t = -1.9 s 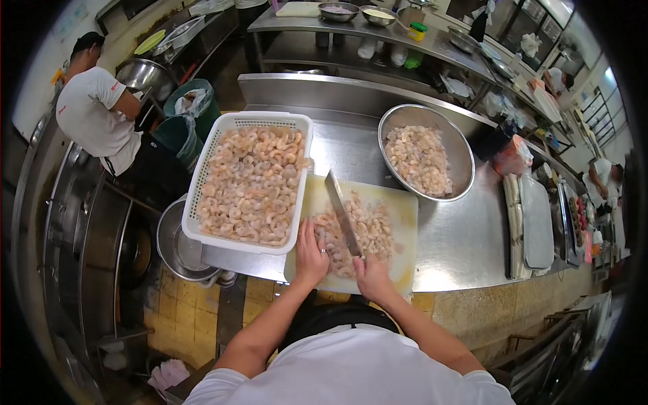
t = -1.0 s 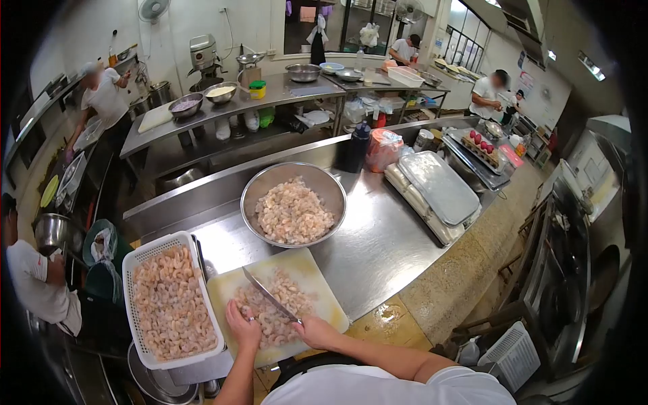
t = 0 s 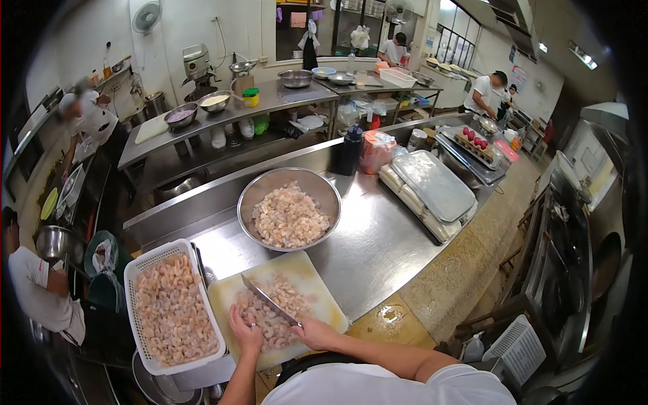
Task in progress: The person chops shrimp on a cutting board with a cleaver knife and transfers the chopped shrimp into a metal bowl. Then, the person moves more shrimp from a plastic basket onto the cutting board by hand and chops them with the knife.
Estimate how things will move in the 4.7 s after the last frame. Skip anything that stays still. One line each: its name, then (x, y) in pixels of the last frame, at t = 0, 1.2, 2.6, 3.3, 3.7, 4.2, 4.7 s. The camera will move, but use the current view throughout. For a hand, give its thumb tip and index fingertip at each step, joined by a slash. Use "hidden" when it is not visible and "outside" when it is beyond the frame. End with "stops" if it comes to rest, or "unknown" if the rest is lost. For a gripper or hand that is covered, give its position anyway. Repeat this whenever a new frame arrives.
steel cleaver knife: (270, 301) (271, 303) (250, 299) (274, 304) (275, 302) (265, 304) (255, 310)
left hand: (250, 316)/(238, 307) (251, 317)/(240, 307) (245, 322)/(234, 314) (249, 310)/(239, 301) (251, 315)/(239, 307) (258, 334)/(239, 321) (260, 338)/(241, 325)

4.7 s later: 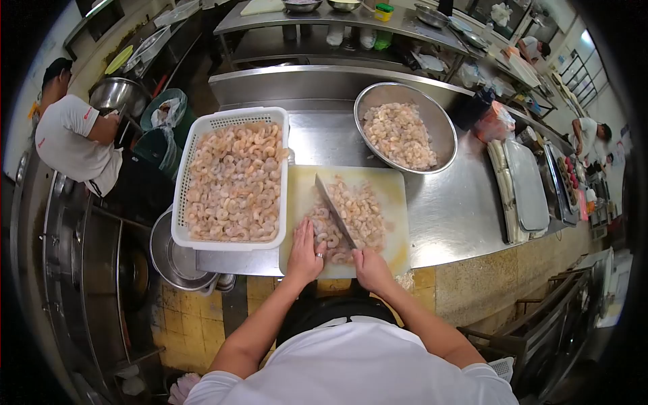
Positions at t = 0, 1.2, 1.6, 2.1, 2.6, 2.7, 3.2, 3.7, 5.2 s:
steel cleaver knife: (336, 213) (355, 207) (360, 202) (359, 208) (360, 207) (367, 202) (360, 186) (339, 205) (354, 217)
left hand: (323, 245)/(309, 222) (334, 260)/(312, 228) (345, 268)/(317, 229) (349, 265)/(317, 230) unknown
right hand: (355, 249)/(361, 257) (372, 252)/(376, 261) (379, 250)/(381, 261) (379, 247)/(383, 255) (384, 242)/(389, 250) (392, 239)/(396, 250) (383, 229)/(388, 240) (367, 241)/(374, 248) (379, 250)/(384, 258)

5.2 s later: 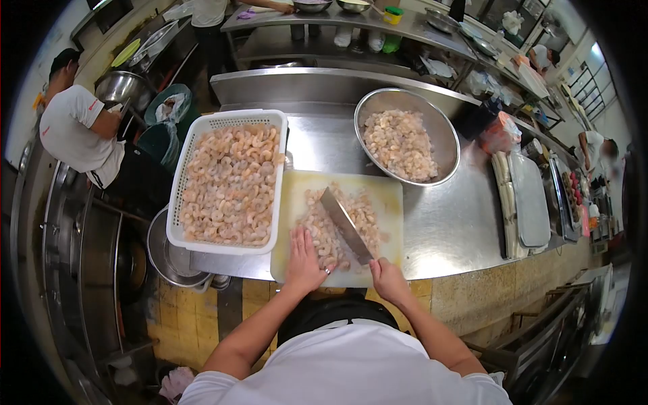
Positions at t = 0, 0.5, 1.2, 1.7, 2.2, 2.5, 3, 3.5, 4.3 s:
steel cleaver knife: (347, 227) (339, 210) (338, 209) (340, 210) (344, 218) (343, 221) (339, 205) (332, 220) (336, 233)
left hand: (335, 264)/(305, 231) (321, 246)/(306, 225) (320, 239)/(313, 227) (319, 248)/(311, 231) (329, 265)/(317, 240) (313, 242)/(301, 225) (316, 222)/(311, 210) (306, 230)/(301, 216) (291, 230)/(288, 224)
right hand: (371, 262)/(376, 270) (361, 258)/(367, 266) (358, 257)/(364, 267) (361, 257)/(367, 266) (364, 255)/(371, 263) (362, 259)/(369, 267) (360, 250)/(366, 258) (355, 256)/(363, 264) (367, 262)/(376, 269)

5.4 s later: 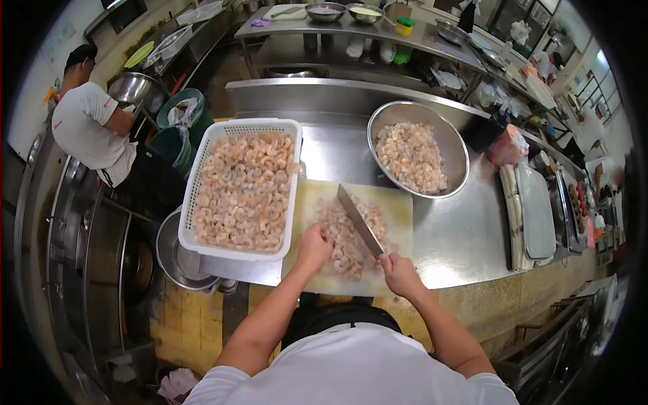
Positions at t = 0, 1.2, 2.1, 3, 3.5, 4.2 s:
steel cleaver knife: (360, 222) (348, 213) (347, 217) (345, 240) (361, 229) (342, 226)
left hand: (331, 239)/(325, 231) (320, 252)/(315, 243) (317, 250)/(313, 242) (310, 248)/(307, 245) (350, 276)/(345, 265) (331, 276)/(324, 260)
right hand: (381, 254)/(387, 263) (371, 258)/(376, 267) (373, 259)/(377, 271) (373, 270)/(380, 277) (382, 271)/(386, 280) (360, 266)/(366, 276)

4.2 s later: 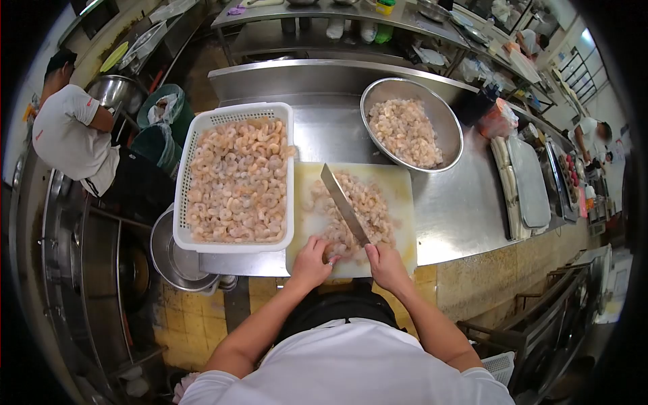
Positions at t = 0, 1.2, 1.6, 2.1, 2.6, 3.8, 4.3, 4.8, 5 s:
steel cleaver knife: (345, 207) (358, 211) (361, 215) (353, 207) (345, 212) (349, 206) (335, 207) (340, 207) (335, 211)
left hand: (338, 259)/(329, 244) (350, 261)/(343, 249) (353, 257)/(347, 245) (342, 261)/(337, 255) (341, 258)/(336, 256) (341, 254)/(336, 244) (329, 243)/(324, 236) (323, 245)/(320, 236) (323, 242)/(320, 236)
right hand: (368, 246)/(374, 256) (378, 251)/(382, 260) (383, 253)/(387, 262) (378, 251)/(384, 260) (366, 256)/(372, 265) (370, 248)/(376, 256) (358, 244)/(365, 251) (364, 250)/(369, 259) (357, 253)/(363, 259)

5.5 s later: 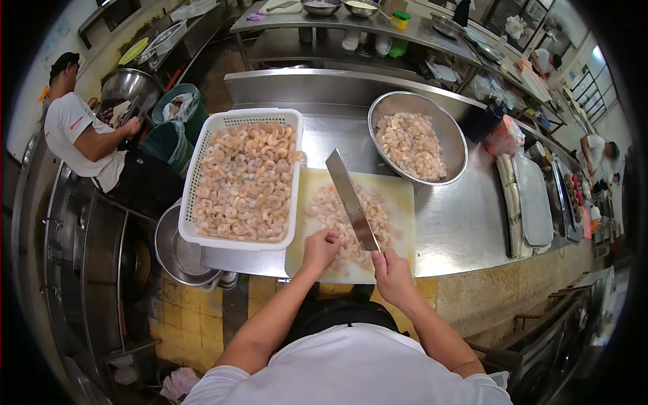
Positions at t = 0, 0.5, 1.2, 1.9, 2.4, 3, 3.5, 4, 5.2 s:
steel cleaver knife: (352, 200) (343, 208) (352, 211) (342, 212) (344, 212) (342, 214) (336, 212) (357, 194) (332, 214)
left hand: (340, 240)/(336, 236) (340, 275)/(327, 261) (338, 255)/(335, 251) (319, 243)/(312, 231) (320, 240)/(316, 226) (317, 242)/(316, 235) (329, 260)/(321, 251) (340, 251)/(337, 247) (318, 251)/(316, 245)
right hand: (375, 254)/(377, 263) (363, 255)/(368, 266) (372, 255)/(378, 264) (360, 253)/(365, 263) (364, 260)/(370, 272) (361, 256)/(368, 266) (358, 257)/(365, 266) (374, 244)/(377, 256) (342, 255)/(347, 266)

